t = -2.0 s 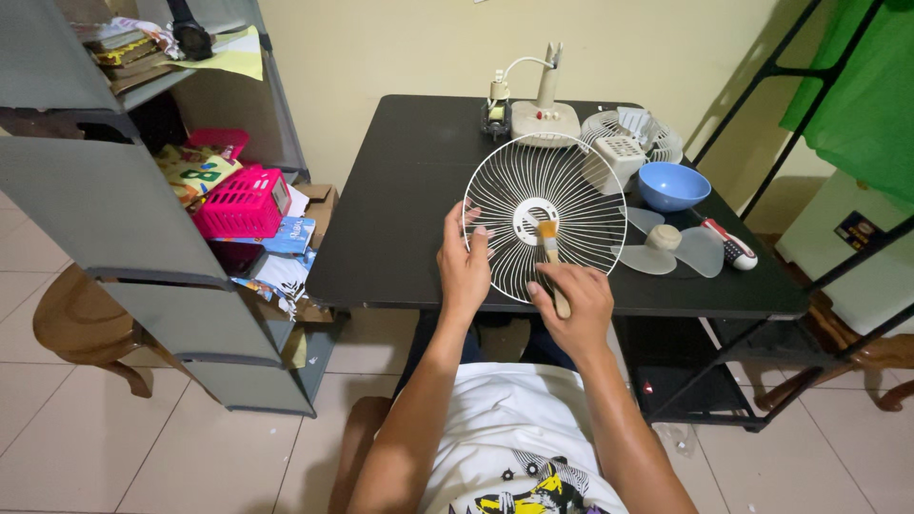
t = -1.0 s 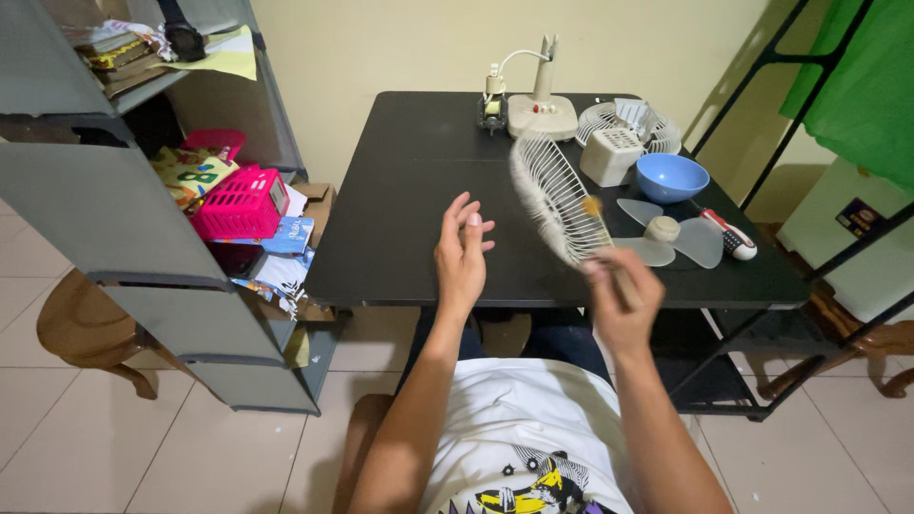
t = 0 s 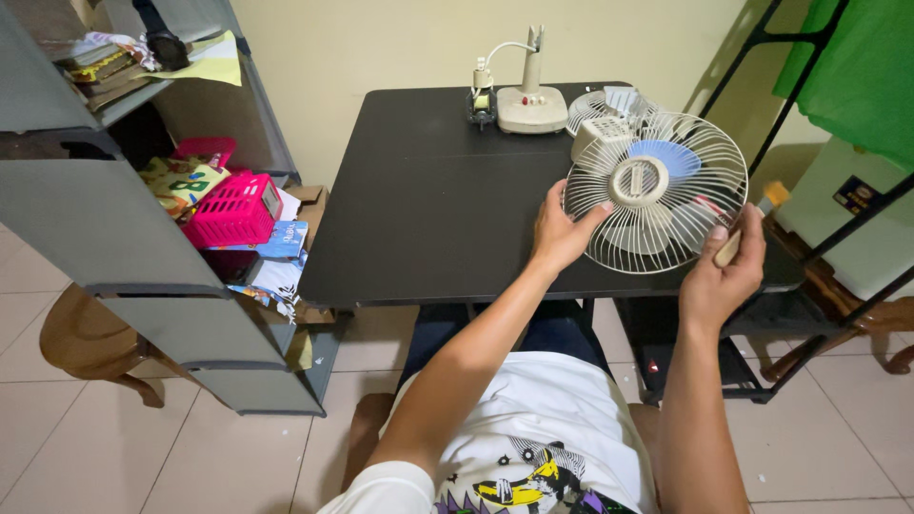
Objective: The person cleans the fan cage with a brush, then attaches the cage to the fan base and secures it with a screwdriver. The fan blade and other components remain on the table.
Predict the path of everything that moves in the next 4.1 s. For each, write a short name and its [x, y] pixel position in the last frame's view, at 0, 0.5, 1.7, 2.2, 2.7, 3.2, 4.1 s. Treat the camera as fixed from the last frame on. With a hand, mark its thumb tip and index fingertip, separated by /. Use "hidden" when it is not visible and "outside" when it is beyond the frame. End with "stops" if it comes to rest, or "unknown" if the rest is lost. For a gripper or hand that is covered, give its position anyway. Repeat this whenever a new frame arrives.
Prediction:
small wooden paintbrush: [750, 226] [755, 221] [742, 234] [766, 229] [537, 225] [482, 235] [471, 233]
left hand: [609, 206]/[563, 180] [628, 210]/[581, 180] [627, 212]/[580, 178] [622, 209]/[578, 176] [511, 225]/[503, 204] [474, 243]/[477, 224] [474, 244]/[469, 218]
right hand: [721, 224]/[748, 207] [730, 222]/[747, 207] [728, 227]/[742, 217] [742, 224]/[762, 213] [529, 235]/[527, 219] [492, 259]/[476, 235] [484, 261]/[479, 239]

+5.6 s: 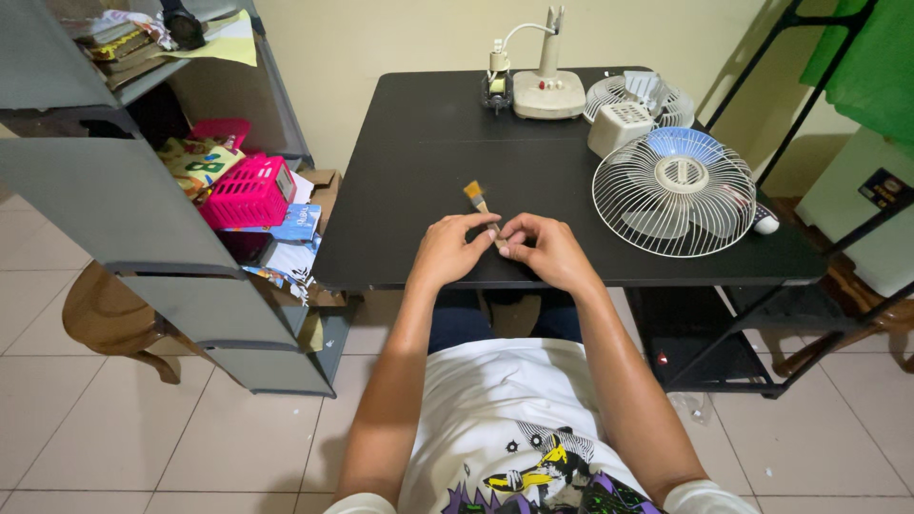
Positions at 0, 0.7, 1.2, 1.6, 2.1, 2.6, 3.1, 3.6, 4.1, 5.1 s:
small wooden paintbrush: [486, 214] [486, 213] [412, 177] [399, 161] [395, 155] [397, 162] stops
left hand: [494, 233]/[495, 215] [497, 236]/[484, 217] [426, 201]/[412, 184] [421, 188]/[398, 170] [420, 179]/[390, 154] [419, 182]/[391, 157] [438, 202]/[406, 175] [490, 225]/[472, 192] [488, 204]/[477, 179] [492, 175]/[471, 151]
right hand: [502, 250]/[505, 238] [502, 247]/[496, 230] [503, 248]/[496, 230] [501, 248]/[495, 230] [501, 241]/[494, 225] [504, 242]/[496, 226] [493, 248]/[495, 219] [490, 239]/[501, 200] [489, 218]/[501, 182] [504, 185]/[519, 152]

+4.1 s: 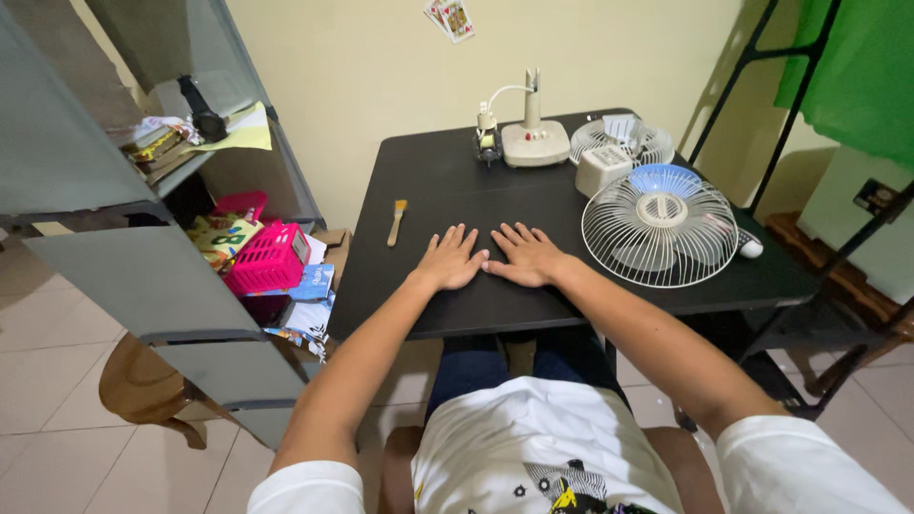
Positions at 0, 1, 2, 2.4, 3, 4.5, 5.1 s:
cream fan base with buttons: [534, 138] [534, 138] [534, 138] [534, 138] [534, 148] [486, 201] [477, 209]
grey metal fan motor: [487, 140] [487, 140] [487, 140] [487, 140] [487, 137] [418, 177] [412, 192]
left hand: [484, 252]/[472, 228] [487, 224]/[466, 203] [493, 208]/[480, 187] [494, 172]/[465, 154] [505, 147]/[474, 125] [435, 191]/[423, 177] [421, 192]/[422, 193]
right hand: [486, 265]/[495, 230] [498, 232]/[510, 200] [500, 211]/[514, 183] [521, 151]/[533, 135] [524, 123]/[545, 102] [474, 174]/[496, 160] [464, 184]/[482, 167]

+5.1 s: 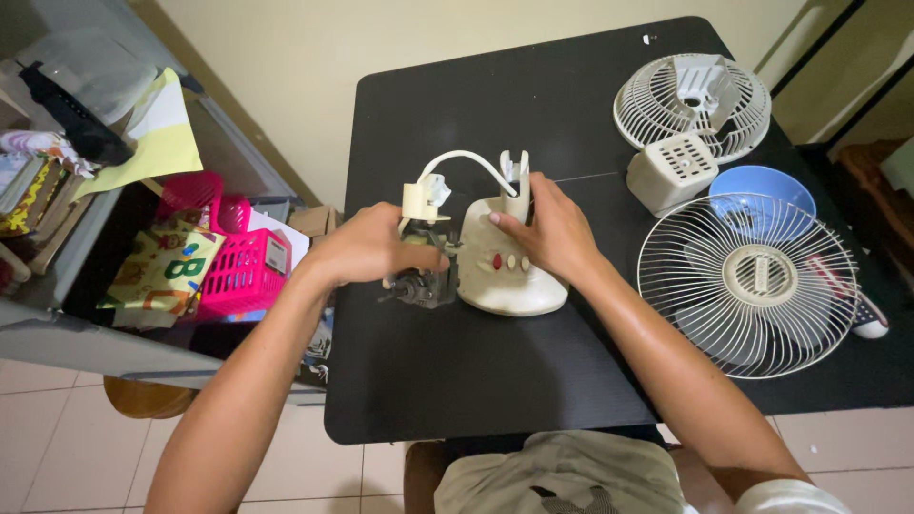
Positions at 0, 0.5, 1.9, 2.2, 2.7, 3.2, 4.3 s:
grey metal fan motor: [424, 261] [439, 238] [420, 65] [438, 8] [467, 5] [492, 34] [522, 39]
left hand: [438, 266]/[437, 250] [456, 237]/[451, 241] [414, 156]/[440, 76] [431, 71]/[453, 42] [485, 88]/[505, 50] [520, 109]/[527, 78] [505, 139]/[533, 97]
right hand: [493, 218]/[517, 186] [505, 202]/[543, 134] [532, 162]/[514, 153] [554, 86]/[521, 83] [506, 104]/[490, 66] [533, 138]/[515, 98] [548, 105]/[528, 68]

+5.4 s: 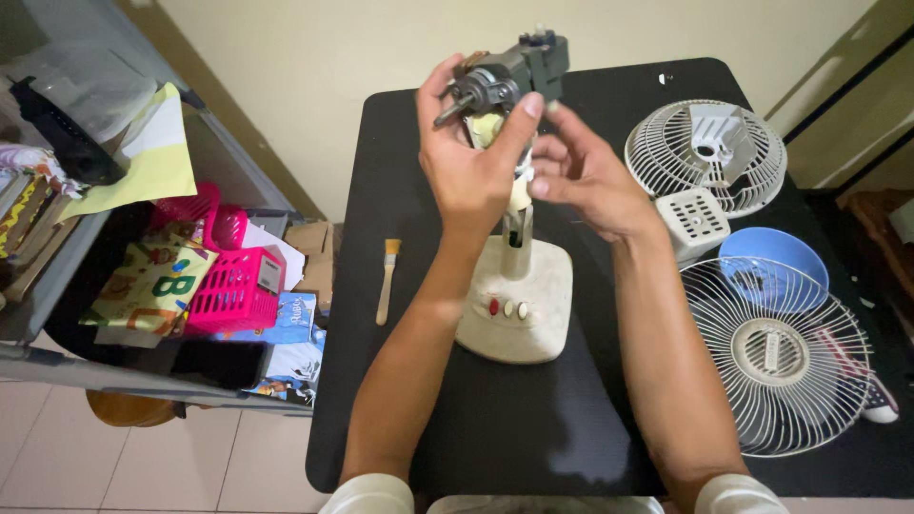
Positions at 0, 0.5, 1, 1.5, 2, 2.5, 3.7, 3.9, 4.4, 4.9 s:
cream fan base with buttons: [516, 291] [516, 291] [516, 291] [516, 291] [528, 303] [528, 311] [503, 319] [502, 322] [489, 311] [490, 318]
grey metal fan motor: [506, 86] [513, 105] [519, 111] [517, 119] [515, 128] [528, 122] [529, 146] [531, 146] [507, 166] hidden
left hand: [531, 100]/[463, 54] [547, 118]/[469, 71] [572, 130]/[481, 91] [571, 139]/[485, 89] [571, 157]/[496, 94] [579, 158]/[505, 91] [490, 243]/[475, 197] [483, 246]/[475, 210] [480, 230]/[471, 193] [481, 217]/[472, 182]
right hand: [531, 184]/[528, 102] [526, 207]/[512, 173] [535, 207]/[523, 183] [540, 195]/[521, 189] [511, 249]/[503, 213] [511, 245]/[517, 203] [492, 256]/[527, 220] [498, 263]/[520, 217] [493, 257]/[518, 209] [492, 257]/[515, 210]

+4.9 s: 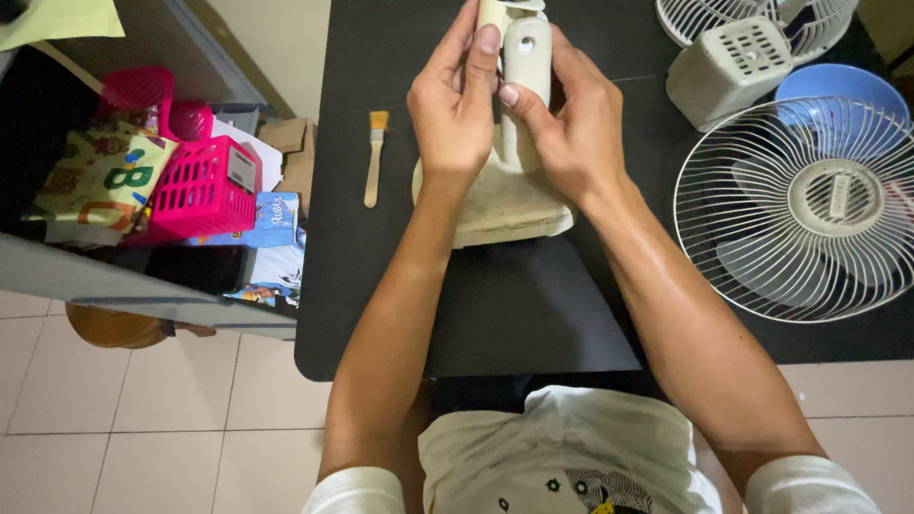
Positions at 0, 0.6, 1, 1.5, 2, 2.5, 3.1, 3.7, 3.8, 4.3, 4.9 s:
white wire front fan cage: [817, 207] [817, 207] [817, 207] [817, 207] [817, 207] [817, 207] [819, 197] [826, 109] [779, 50] [636, 14] [583, 28]
cream fan base with buttons: [500, 178] [503, 176] [505, 176] [512, 186] [514, 188] [514, 195] [508, 180] stops
left hand: [488, 40]/outside [498, 6]/outside [499, 9]/outside [527, 69]/[533, 42] [542, 109]/[540, 71] [540, 135]/[533, 88] [734, 252]/[684, 171] [815, 188]/[717, 95] [779, 108]/[674, 40] [631, 21]/[567, 50] [604, 13]/[553, 35]
right hand: [502, 91]/[532, 20] [508, 80]/outside [509, 84]/[546, 13] [516, 87]/[550, 10] [526, 121]/[551, 46] [543, 152]/[570, 63] outside outside [888, 39]/outside outside [603, 1]/outside

